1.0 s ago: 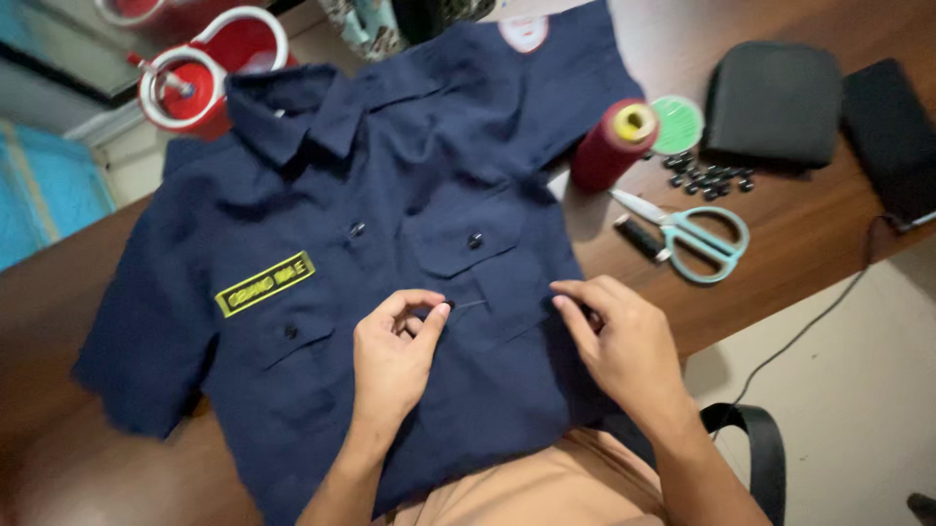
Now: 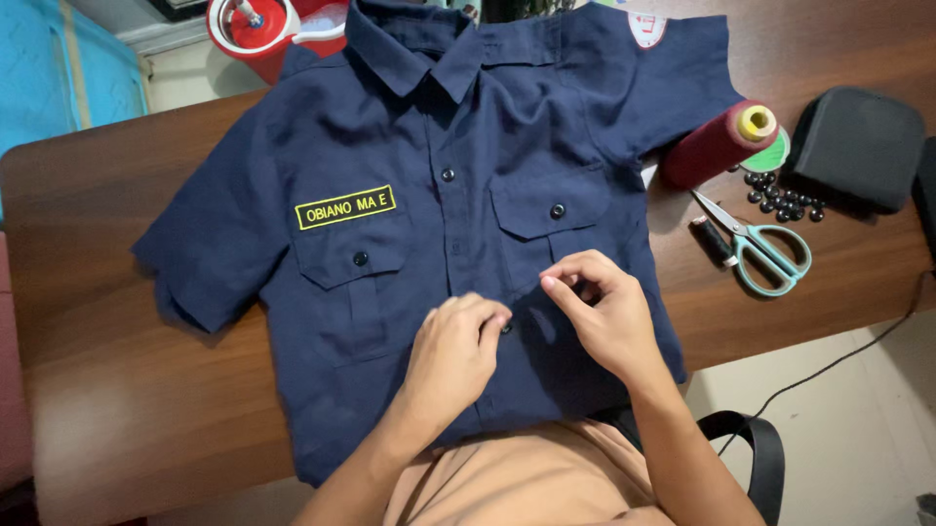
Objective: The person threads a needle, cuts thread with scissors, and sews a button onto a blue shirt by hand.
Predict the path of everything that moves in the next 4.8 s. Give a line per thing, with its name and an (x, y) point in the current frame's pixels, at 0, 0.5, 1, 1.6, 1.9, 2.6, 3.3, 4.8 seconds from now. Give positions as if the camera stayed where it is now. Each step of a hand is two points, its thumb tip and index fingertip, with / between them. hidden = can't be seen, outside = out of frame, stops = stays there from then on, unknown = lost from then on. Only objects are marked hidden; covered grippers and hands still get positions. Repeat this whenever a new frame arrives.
sewing needle with black thread: (538, 281) (522, 276) (514, 285) (633, 243) (640, 243) (539, 260) (492, 280) (535, 253)
left hand: (501, 317)/(504, 309) (514, 276)/(509, 272) (443, 260)/(451, 266) (389, 271)/(397, 279) (384, 277)/(394, 278) (478, 302)/(447, 272) (517, 322)/(507, 285) (513, 323)/(509, 315)
right hand: (547, 280)/(549, 277) (528, 285)/(526, 283) (553, 293)/(549, 298) (641, 237)/(649, 238) (644, 245)/(652, 230) (547, 268)/(545, 263) (501, 282)/(499, 276) (543, 252)/(531, 250)

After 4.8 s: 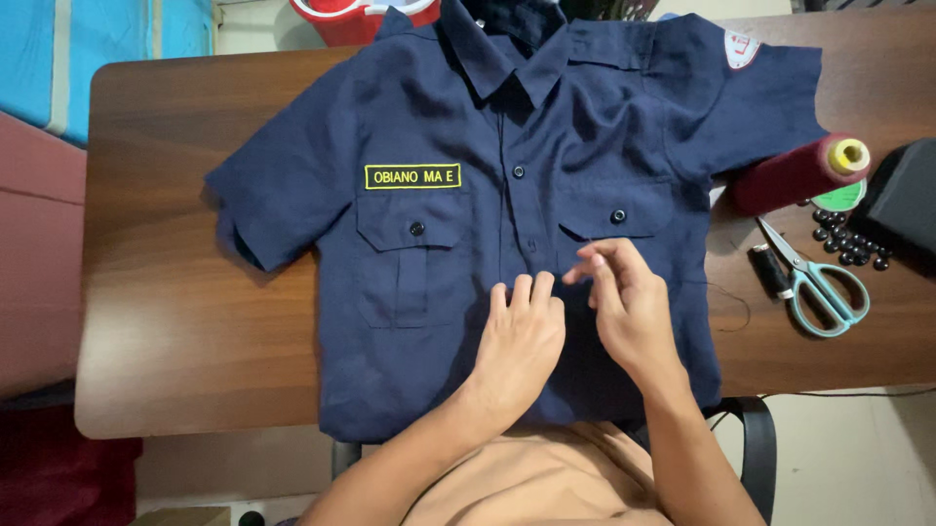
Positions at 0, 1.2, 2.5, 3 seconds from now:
navy blue uniform shirt: (519, 234) (512, 228) (515, 256) (517, 258)
sewing needle with black thread: (588, 256) (535, 255) (573, 247) (532, 277)
left hand: (550, 321)/(547, 312) (491, 280)/(493, 262) (511, 287)/(512, 276) (516, 273)/(518, 269)
right hand: (597, 256)/(583, 252) (547, 260)/(533, 253) (585, 249)/(572, 245) (530, 283)/(546, 273)

